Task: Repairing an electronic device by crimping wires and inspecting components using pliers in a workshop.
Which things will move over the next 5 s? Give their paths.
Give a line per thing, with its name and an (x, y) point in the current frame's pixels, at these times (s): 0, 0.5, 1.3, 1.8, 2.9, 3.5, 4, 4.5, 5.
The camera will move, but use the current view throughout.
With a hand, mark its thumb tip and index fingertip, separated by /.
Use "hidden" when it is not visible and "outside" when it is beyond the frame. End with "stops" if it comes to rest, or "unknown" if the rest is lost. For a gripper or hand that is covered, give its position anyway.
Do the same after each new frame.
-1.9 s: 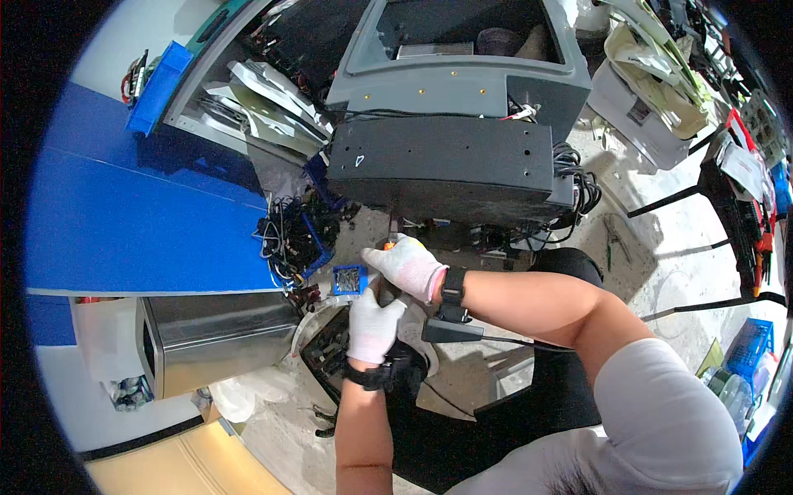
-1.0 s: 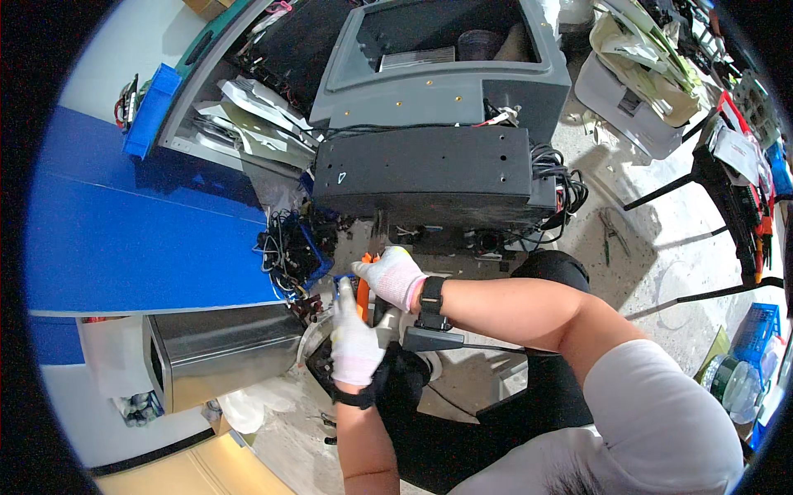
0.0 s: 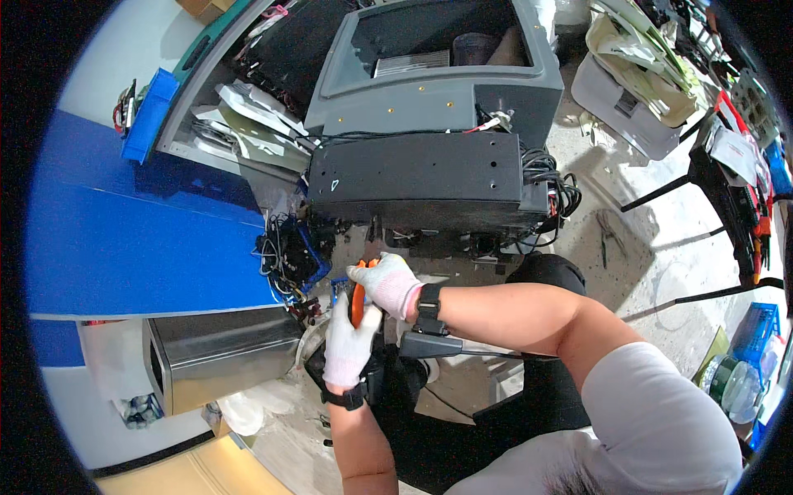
left hand: (376, 306)/(354, 295) (378, 306)/(369, 300) (371, 308)/(367, 309) (364, 320)/(371, 316) (362, 313)/(378, 307) (396, 317)/(386, 292) (385, 303)/(394, 307) (388, 319)/(384, 298) (376, 302)/(388, 304)
right hand: (346, 271)/(365, 275) (345, 272)/(378, 272) (356, 273)/(355, 283) (347, 268)/(371, 280) (352, 268)/(354, 280) (360, 264)/(378, 269) (357, 273)/(363, 282) (352, 279)/(382, 268) (358, 278)/(365, 278)

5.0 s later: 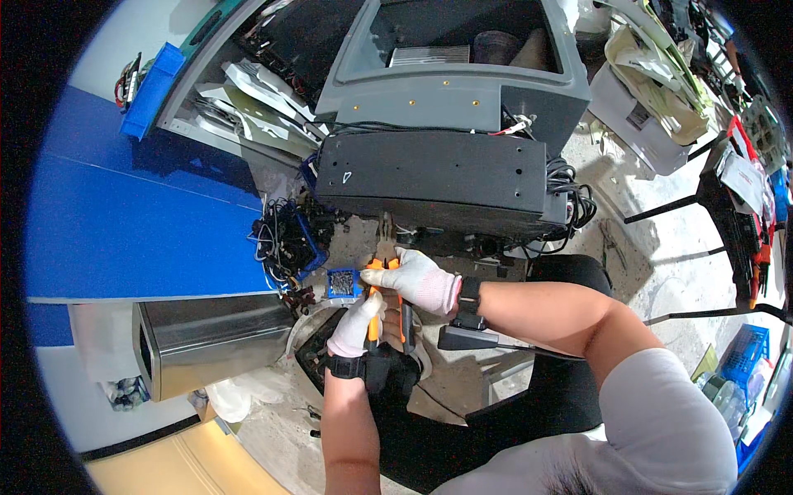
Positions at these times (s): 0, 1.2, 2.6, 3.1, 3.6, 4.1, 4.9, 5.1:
orange and black pliers: (385, 267) (384, 303) (403, 340) (413, 320) (451, 315) (503, 308) (515, 347) (524, 349)
left hand: (380, 299)/(392, 301) (327, 272)/(342, 261) (280, 304)/(286, 298) (291, 281)/(295, 271) (337, 236)/(342, 226) (392, 233)/(408, 229) (278, 449)/(260, 417) (287, 372)/(269, 374)
right hand: (364, 273)/(370, 274) (374, 312)/(377, 298) (408, 356)/(411, 345) (405, 337)/(414, 328) (444, 330)/(451, 316) (494, 321)/(494, 313) (512, 349)/(502, 336) (526, 348)/(512, 333)

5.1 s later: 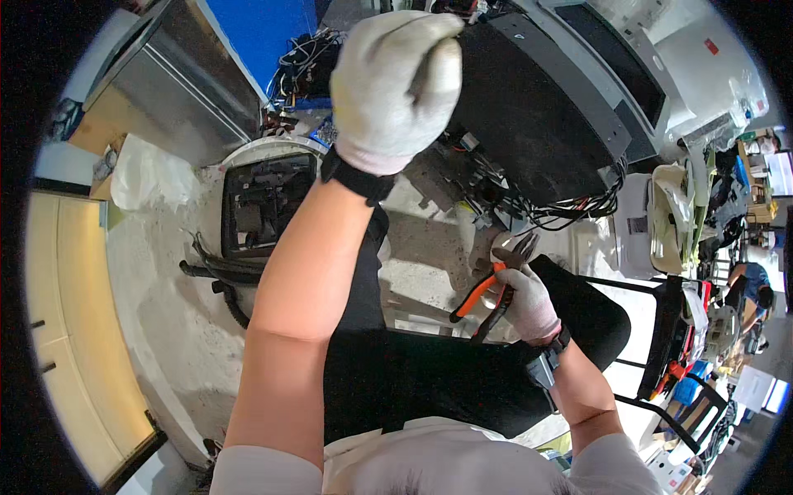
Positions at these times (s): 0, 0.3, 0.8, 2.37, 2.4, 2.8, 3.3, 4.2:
orange and black pliers: (498, 275) (621, 276) (659, 330) (642, 353) (652, 348) (663, 228) (631, 213) (618, 220)
left hand: (445, 40)/(455, 17) (447, 14)/(450, 8) (490, 50)/(489, 42) (577, 108)/(595, 79) (584, 103)/(599, 77) (580, 100)/(581, 86) (579, 107)/(584, 92) (589, 126)/(570, 97)
right hand: (504, 273)/(494, 255) (661, 278)/(625, 238) (662, 345)/(653, 307) (625, 369)/(634, 344) (635, 364)/(645, 336) (658, 237)/(658, 211) (630, 221)/(623, 204) (623, 233)/(607, 220)

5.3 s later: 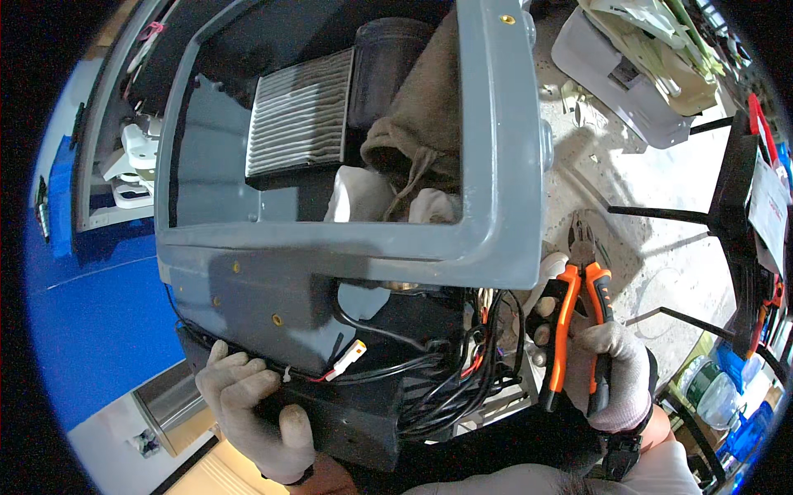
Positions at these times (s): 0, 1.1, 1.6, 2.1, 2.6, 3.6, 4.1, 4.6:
orange and black pliers: (582, 287) (576, 278) (555, 254) (529, 255) (558, 255) (541, 272) (561, 265) (594, 248)
left hand: (309, 412)/(268, 380) (269, 354)/(263, 355) (271, 351)/(262, 345) (277, 351)/(267, 345) (295, 427)/(286, 426) (532, 418)/(545, 406) (461, 451)/(478, 459) (318, 399)/(306, 382)
right hand: (581, 338)/(564, 285) (569, 301)/(554, 268) (541, 259)/(534, 253) (509, 280)/(511, 238) (552, 289)/(555, 271) (542, 322)/(535, 281) (553, 301)/(550, 282) (576, 282)/(574, 292)

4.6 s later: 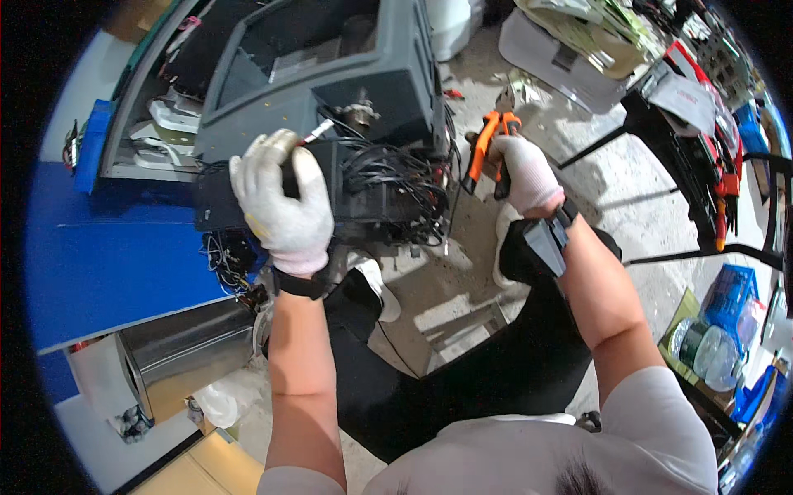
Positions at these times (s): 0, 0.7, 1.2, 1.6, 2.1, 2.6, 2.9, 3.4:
orange and black pliers: (498, 129) (513, 138) (505, 148) (481, 153) (490, 192) (485, 193) (484, 191) (496, 179)
left hand: (297, 152)/(294, 136) (309, 124)/(296, 127) (233, 145)/(239, 118) (190, 210)/(181, 210) (194, 191)/(208, 186) (200, 183)/(209, 191) (200, 179)/(207, 193) (203, 185)/(208, 190)
right hand: (492, 157)/(494, 168) (512, 169)/(504, 168) (514, 190)/(504, 174) (500, 193)/(491, 180) (495, 186)/(489, 182) (490, 187)/(483, 189) (490, 184)/(487, 188) (501, 168)/(503, 179)

